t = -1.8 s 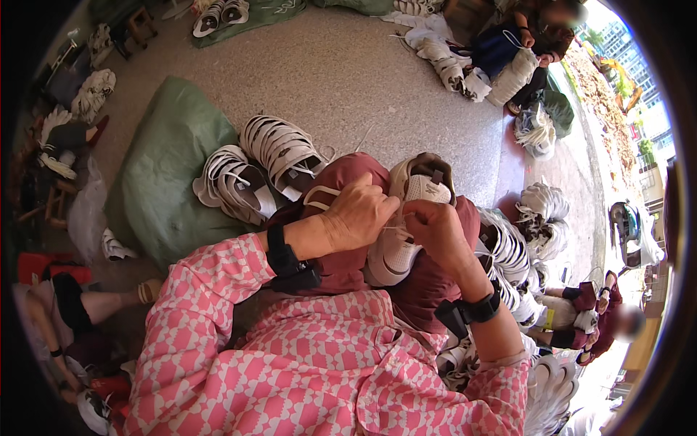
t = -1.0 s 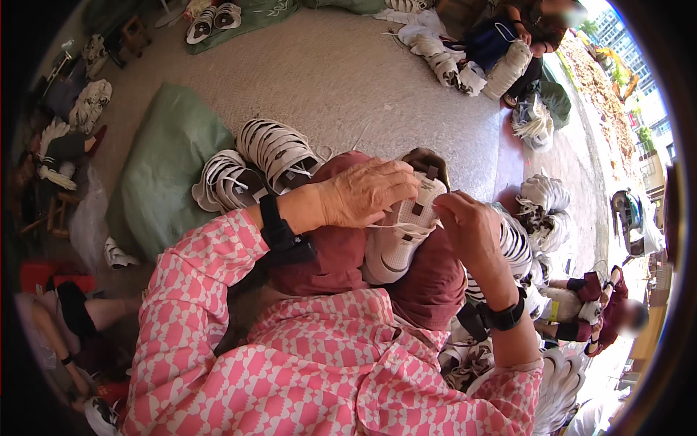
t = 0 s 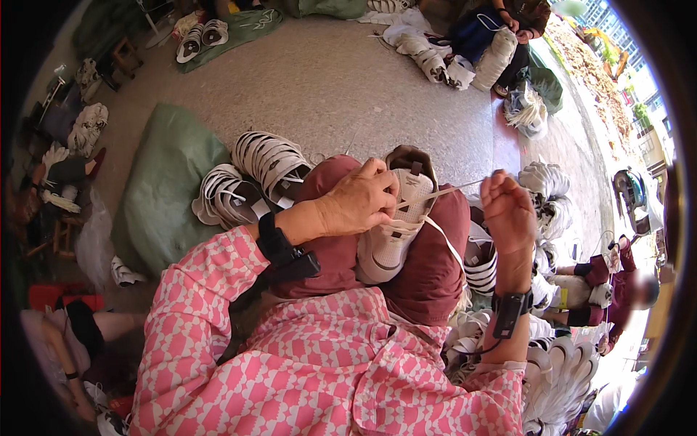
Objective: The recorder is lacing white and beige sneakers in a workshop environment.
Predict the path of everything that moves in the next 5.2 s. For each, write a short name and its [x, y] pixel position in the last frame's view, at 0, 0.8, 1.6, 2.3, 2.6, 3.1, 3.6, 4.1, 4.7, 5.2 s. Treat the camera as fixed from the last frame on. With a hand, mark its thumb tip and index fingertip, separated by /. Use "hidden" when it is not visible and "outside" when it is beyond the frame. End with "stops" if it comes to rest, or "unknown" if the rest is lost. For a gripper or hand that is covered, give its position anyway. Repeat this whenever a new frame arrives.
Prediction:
white shoelace: [409, 220] [411, 224] [399, 219] [400, 216] [397, 219] [401, 217] [412, 219] [405, 217] [399, 216] [392, 215]
left hand: [386, 226]/[385, 214] [399, 114]/[417, 156] [368, 193]/[372, 188] [394, 202]/[395, 201] [394, 201]/[395, 196] [398, 201]/[400, 196] [410, 210]/[416, 199] [390, 196]/[372, 220] [392, 221]/[371, 231] [380, 244]/[369, 240]
right hand: [516, 187]/[514, 186] [564, 224]/[543, 225] [586, 290]/[586, 281] [452, 248]/[450, 243] [423, 217]/[422, 214] [416, 215]/[419, 211] [445, 222]/[451, 218] [494, 237]/[473, 238] [562, 279]/[563, 264] [416, 223]/[416, 219]

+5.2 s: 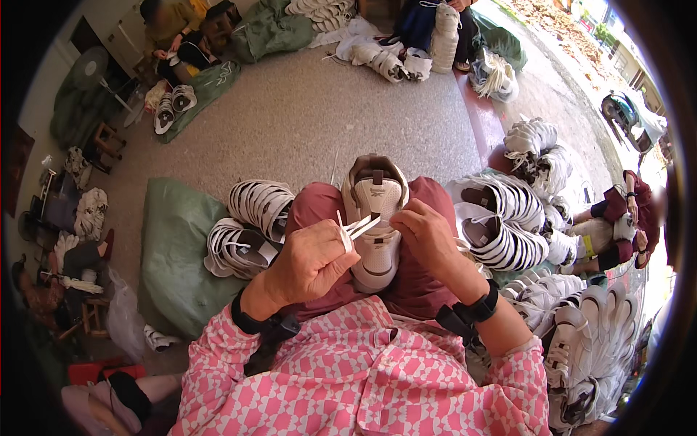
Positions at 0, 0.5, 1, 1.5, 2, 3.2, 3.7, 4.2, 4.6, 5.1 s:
white shoelace: [366, 226] [370, 235] [373, 238] [372, 227] [371, 220] [380, 223] [378, 220] [379, 220] [381, 218] [387, 214]
left hand: [355, 256]/[345, 255] [379, 282]/[367, 278] [389, 297]/[395, 287] [364, 219]/[360, 210] [189, 189]/[185, 191] [365, 216]/[363, 207] [363, 210]/[361, 207] [366, 221]/[360, 210] [368, 210]/[363, 207] [364, 212]/[360, 194]
right hand: [396, 226]/[396, 222] [386, 220]/[384, 216] [387, 236]/[376, 224] [393, 233]/[380, 223] [580, 172]/[569, 153] [412, 207]/[410, 205] [391, 207]/[400, 202] [393, 209]/[401, 208] [399, 193]/[405, 192] [461, 217]/[455, 202]

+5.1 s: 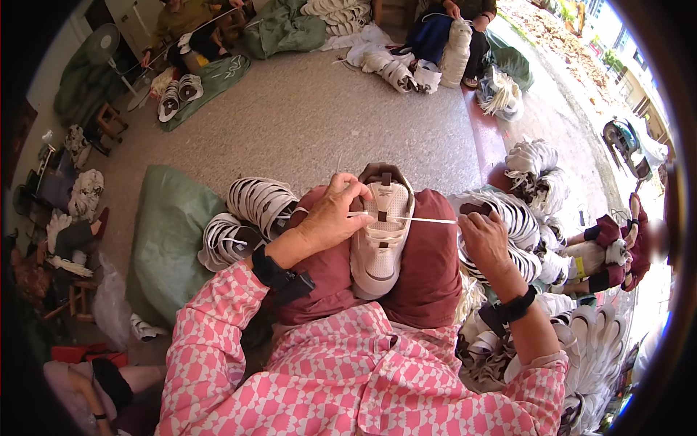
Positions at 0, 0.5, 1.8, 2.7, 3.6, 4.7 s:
white shoelace: [392, 222] [386, 222] [381, 225] [387, 217] [375, 218] [390, 217]
left hand: [369, 219]/[367, 200] [367, 220]/[375, 206] [355, 190]/[360, 171] [389, 192]/[383, 191] [322, 214]/[308, 223] [388, 209]/[383, 201]
right hand: [463, 231]/[458, 216] [400, 231]/[399, 223] [400, 184]/[405, 171] [428, 206]/[418, 209] [514, 239]/[511, 233] [549, 221]/[546, 211]

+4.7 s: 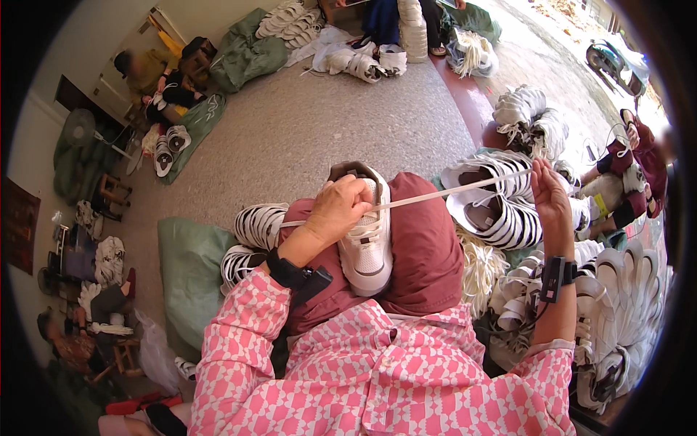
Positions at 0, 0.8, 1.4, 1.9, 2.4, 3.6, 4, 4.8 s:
white shoelace: [376, 211] [376, 217] [377, 222] [376, 226] [358, 218] [366, 214] [363, 218] [354, 216]
left hand: [368, 206]/[362, 199] [370, 205]/[371, 200] [377, 211]/[375, 204] [376, 213]/[374, 207] [282, 152]/[284, 151] [350, 202]/[336, 190] [329, 229]/[345, 237] [269, 207]/[282, 203]
right hand: [546, 170]/[541, 160] [403, 203]/[402, 202] [399, 217]/[398, 213] [402, 213]/[398, 214] [390, 205]/[378, 191] [394, 209]/[393, 205] [421, 203]/[427, 197] [383, 235]/[382, 230]

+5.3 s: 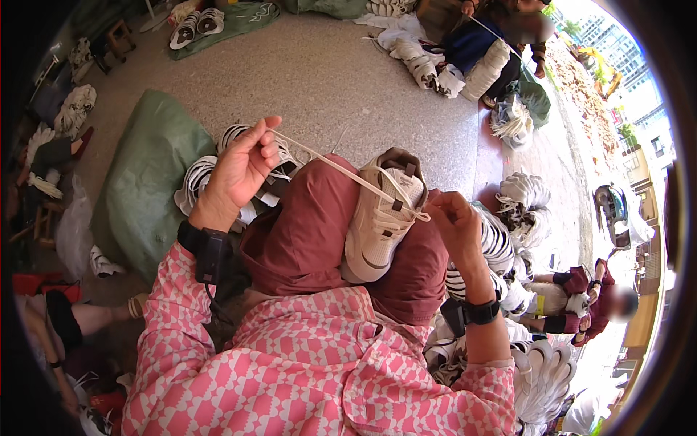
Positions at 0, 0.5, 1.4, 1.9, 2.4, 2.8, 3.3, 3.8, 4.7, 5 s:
left hand: [258, 122]/[277, 121] [328, 171]/[336, 159] [361, 185]/[358, 182] [385, 189]/[380, 171] [381, 197]/[360, 191] [348, 179]/[342, 170] [337, 189]/[340, 173] [387, 205]/[391, 199] [381, 202]/[384, 196] [384, 203]/[385, 195]
right hand: [427, 211]/[431, 208] [405, 235]/[407, 228] [426, 227]/[428, 221] [417, 238]/[421, 235] [407, 238]/[414, 238] [418, 234]/[421, 235] [414, 223]/[415, 217] [413, 222]/[414, 216] [405, 212]/[406, 208] [406, 212]/[407, 209]

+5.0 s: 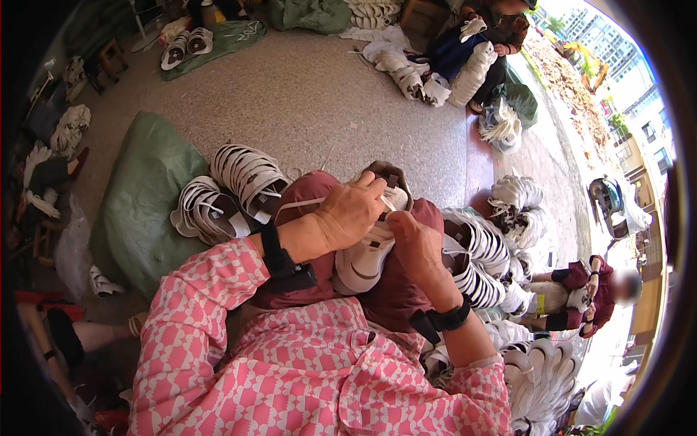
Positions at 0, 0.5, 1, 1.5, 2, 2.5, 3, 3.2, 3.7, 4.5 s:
left hand: [372, 216]/[373, 208] [367, 214]/[369, 211] [365, 208]/[358, 210] [235, 187]/[232, 197] [193, 170]/[196, 172] [181, 167]/[190, 164] [166, 152]/[174, 150] [242, 153]/[248, 149] [351, 216]/[347, 213] [361, 211]/[354, 209]
right hand: [394, 223]/[395, 220] [395, 222]/[398, 221] [394, 227]/[398, 224] [412, 208]/[413, 205] [409, 227]/[415, 226] [407, 225]/[413, 228] [420, 221]/[424, 221] [409, 210]/[411, 206] [436, 205]/[435, 199] [385, 216]/[387, 212]

